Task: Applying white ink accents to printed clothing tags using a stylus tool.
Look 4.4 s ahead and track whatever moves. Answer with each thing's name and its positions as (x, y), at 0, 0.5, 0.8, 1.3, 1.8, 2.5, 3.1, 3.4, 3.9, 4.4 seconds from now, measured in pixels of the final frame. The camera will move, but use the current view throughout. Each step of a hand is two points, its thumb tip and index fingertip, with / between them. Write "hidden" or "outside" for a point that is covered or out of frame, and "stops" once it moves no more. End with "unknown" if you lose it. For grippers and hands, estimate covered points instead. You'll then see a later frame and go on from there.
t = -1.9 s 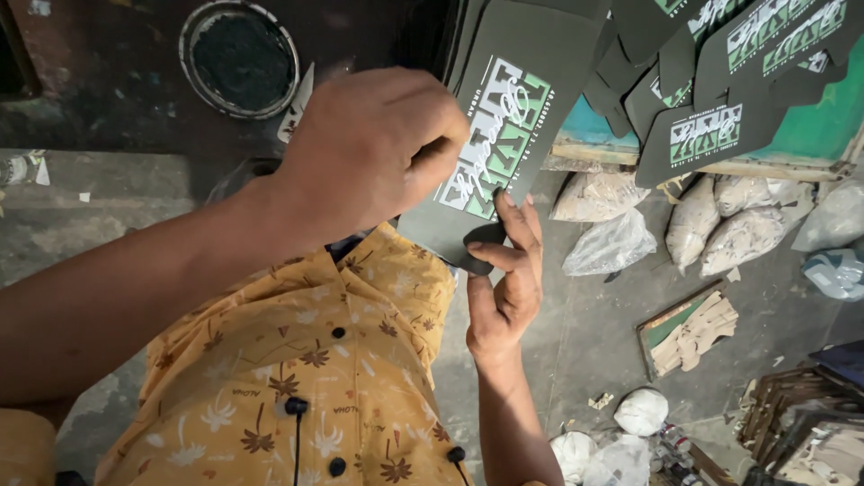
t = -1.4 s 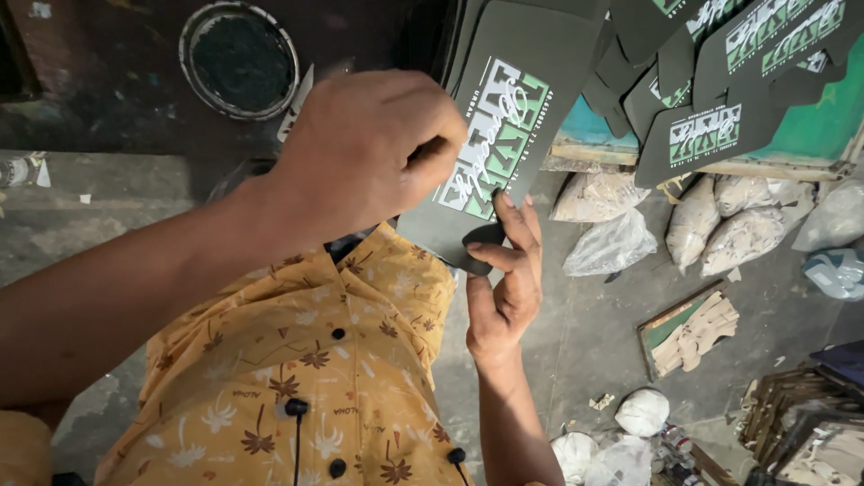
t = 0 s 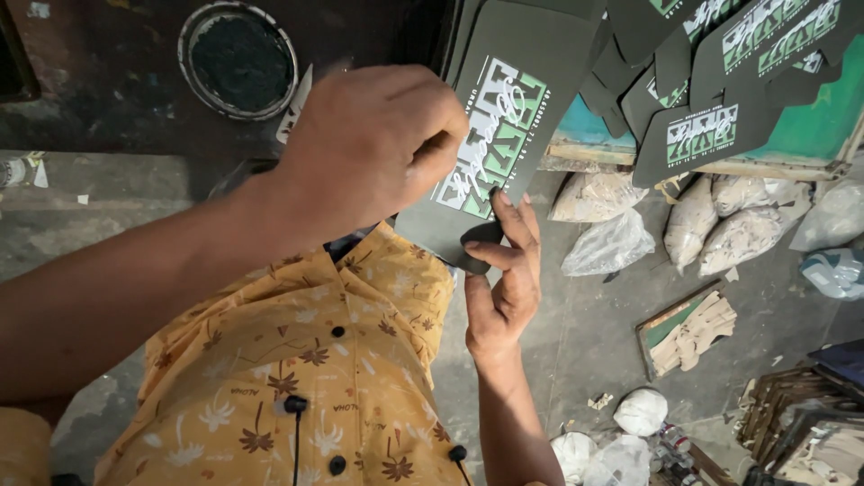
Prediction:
thin needle-like stylus: hidden hidden hidden (454, 142) (365, 155) (342, 176) stops
dark green printed tag: (494, 136) (495, 135) (495, 133) (493, 136) (525, 166) (598, 221) (662, 335) (665, 340) (657, 333) (531, 120)
left hand: (455, 138)/(441, 138) (453, 141)/(437, 142) (456, 142)/(438, 141) (443, 141)/(430, 143) (352, 158)/(345, 146) (313, 167)/(309, 156) (314, 180)/(314, 167) stops
right hand: (477, 274)/(469, 251) (477, 272)/(472, 251) (477, 271)/(470, 251) (474, 271)/(471, 253) (552, 292)/(561, 284) (605, 266)/(624, 233) (660, 383)/(722, 346) (664, 391)/(729, 346) (663, 388)/(713, 342) (550, 158)/(597, 102)

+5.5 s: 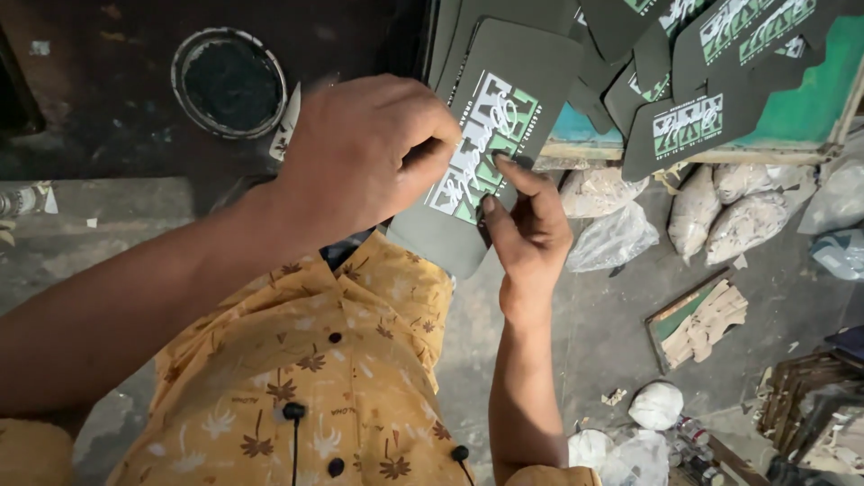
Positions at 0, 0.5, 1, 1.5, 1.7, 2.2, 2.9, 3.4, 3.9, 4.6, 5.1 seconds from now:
thin needle-like stylus: hidden hidden hidden (363, 119) (278, 119) hidden hidden (347, 91) (439, 104) (451, 109) (474, 100)
dark green printed tag: (483, 146) (486, 146) (486, 146) (482, 143) (471, 150) (486, 147) (480, 141) (454, 139) (463, 149) stops
left hand: (449, 146)/(441, 140) (451, 146)/(438, 140) (446, 150)/(429, 149) (359, 126)/(349, 129) (264, 113)/(258, 109) (214, 87)/(202, 81) (226, 85)/(215, 81) (336, 92)/(327, 85) (440, 103)/(428, 99) (440, 105)/(425, 104) (457, 101)/(450, 99)
right hand: (489, 206)/(503, 165) (489, 205)/(504, 164) (489, 206)/(504, 164) (479, 235)/(491, 202) (476, 239)/(483, 206) (502, 247)/(503, 214) (498, 263)/(497, 211) (452, 276)/(463, 224) (461, 273)/(452, 245) stops

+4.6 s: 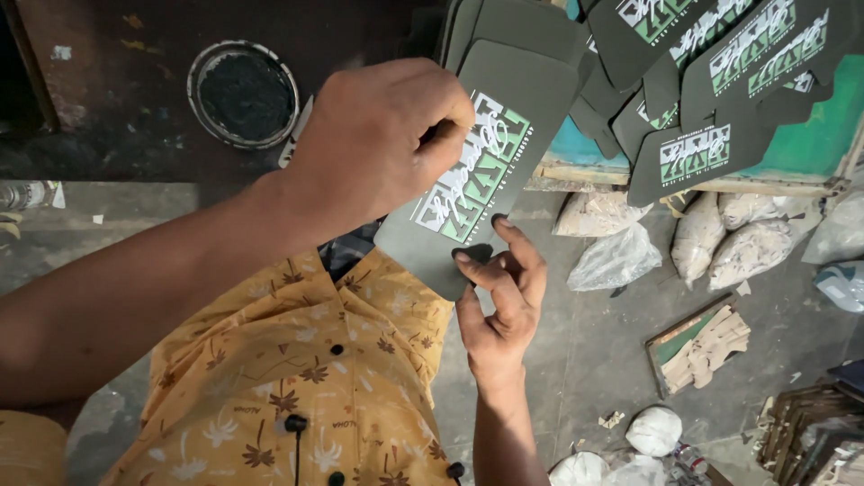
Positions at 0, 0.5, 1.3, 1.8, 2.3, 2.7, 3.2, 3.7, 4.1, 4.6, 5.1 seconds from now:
thin needle-like stylus: (473, 130) (497, 122) hidden hidden hidden hidden hidden hidden hidden hidden hidden
dark green printed tag: (474, 166) (478, 167) (476, 171) (479, 162) (478, 147) (475, 145) (475, 145) (474, 143) (489, 148) stops
left hand: (461, 125)/(448, 124) (479, 123)/(473, 121) (509, 125)/(503, 120) (485, 122)/(472, 115) (424, 188)/(413, 188) (422, 186)/(410, 187) (419, 192)/(408, 191) (380, 169)/(370, 163) (208, 110)/(198, 102) (236, 98)/(224, 90) (231, 98)/(217, 93)
right hand: (470, 286)/(462, 263) (472, 286)/(464, 263) (471, 286)/(463, 263) (477, 282)/(464, 259) (463, 270)/(456, 245) (463, 267)/(455, 246) (462, 269)/(453, 245) (463, 271)/(452, 245) (472, 263)/(465, 247) (470, 256)/(462, 243) (473, 255)/(469, 243)

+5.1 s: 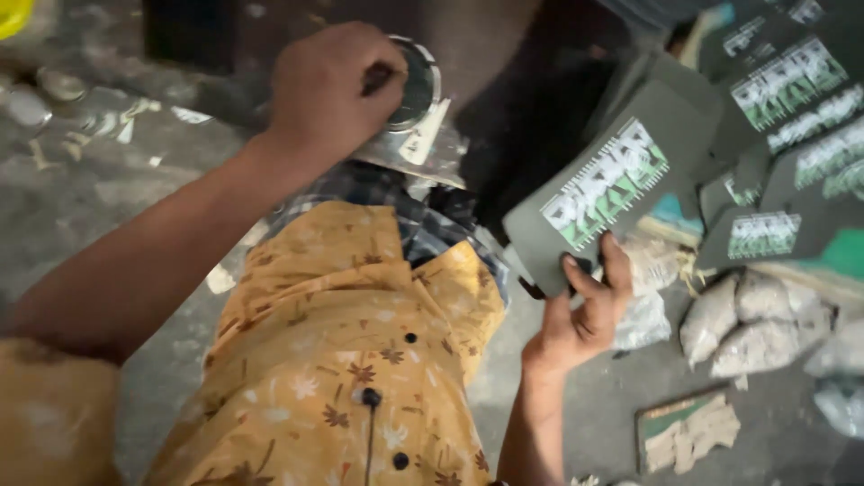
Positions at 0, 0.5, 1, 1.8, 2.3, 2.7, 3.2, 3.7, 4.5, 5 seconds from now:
dark green printed tag: (606, 186) (594, 178) (594, 177) (596, 178) (596, 174) (596, 175) (595, 174) (597, 176) (593, 175) (777, 238)
left hand: (402, 83)/(396, 76) (562, 213)/(561, 203) (558, 203)/(554, 202) (558, 209)/(555, 205) (556, 201)/(549, 204) (556, 204)/(549, 206) (556, 202)/(548, 202) (560, 188)/(548, 193) (560, 191)/(552, 191) (525, 177)/(518, 174)
right hand: (558, 276)/(563, 265) (546, 285)/(549, 260) (544, 283)/(548, 259) (545, 282)/(549, 259) (543, 283)/(549, 259) (544, 280)/(548, 259) (544, 281)/(549, 260) (544, 282)/(549, 259) (545, 282)/(549, 259) (852, 307)/(859, 299)

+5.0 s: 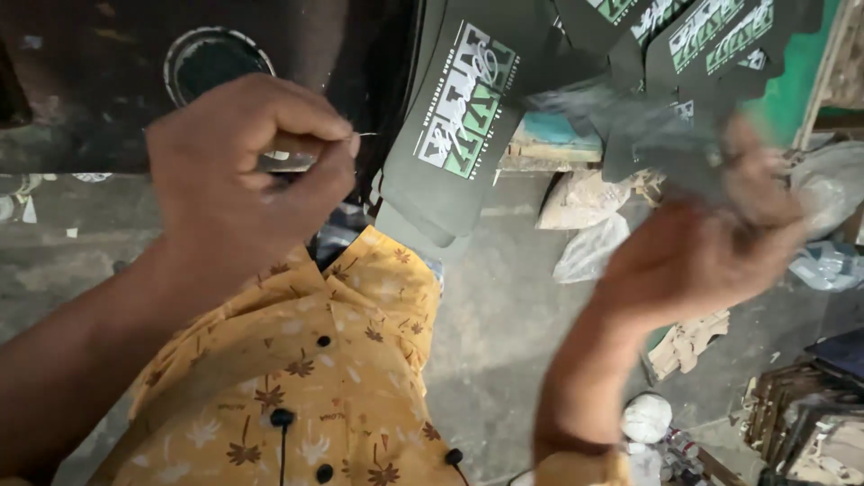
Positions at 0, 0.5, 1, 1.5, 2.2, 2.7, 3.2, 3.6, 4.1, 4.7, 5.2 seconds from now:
thin needle-like stylus: (362, 134) (327, 147) (290, 130) (276, 128) (228, 113) (235, 115) (447, 142) hidden hidden hidden hidden
dark green printed tag: (466, 101) (466, 101) (483, 106) (478, 102) (476, 95) (606, 66) hidden hidden hidden hidden hidden
dark green printed tag: hidden hidden hidden hidden (439, 166) (439, 166) (481, 144) stops
left hand: (347, 137)/(334, 135) (315, 153)/(304, 146) (279, 134)/(268, 123) (260, 131)/(252, 125) (213, 117)/(206, 114) (224, 110)/(209, 113) (441, 147)/(434, 135) (447, 145)/(440, 138) (448, 149)/(435, 141) stops
right hand: (738, 182)/(737, 172) outside (449, 227)/(466, 186) (490, 220)/(501, 197) (505, 202)/(506, 173) (658, 208)/(680, 181) (462, 247)/(452, 225) (460, 243)/(452, 226) stops

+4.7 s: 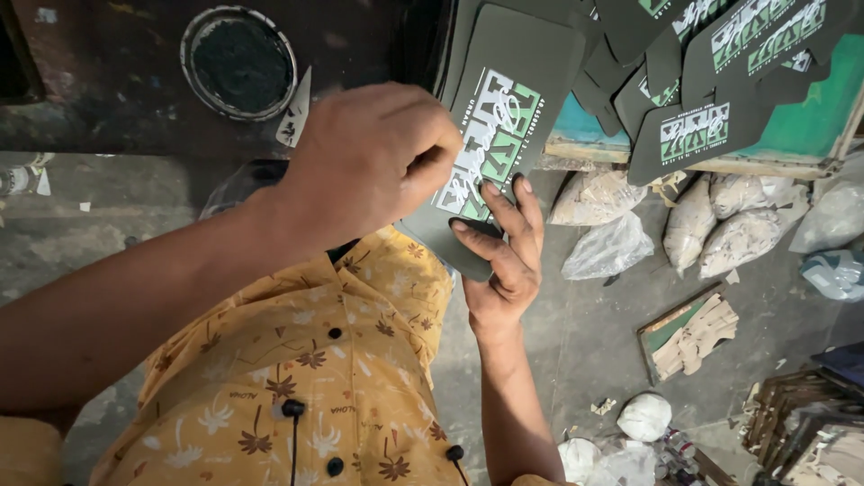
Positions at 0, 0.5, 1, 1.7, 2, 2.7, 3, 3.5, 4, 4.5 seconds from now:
left hand: (451, 150)/(437, 149) (452, 149)/(439, 146) (450, 157)/(437, 151) (449, 154)/(436, 151) (450, 147)/(435, 146) (453, 138)/(442, 135) (464, 109)/(454, 109) (465, 113)/(453, 117) (390, 76)/(392, 75) (220, 57)/(212, 46)

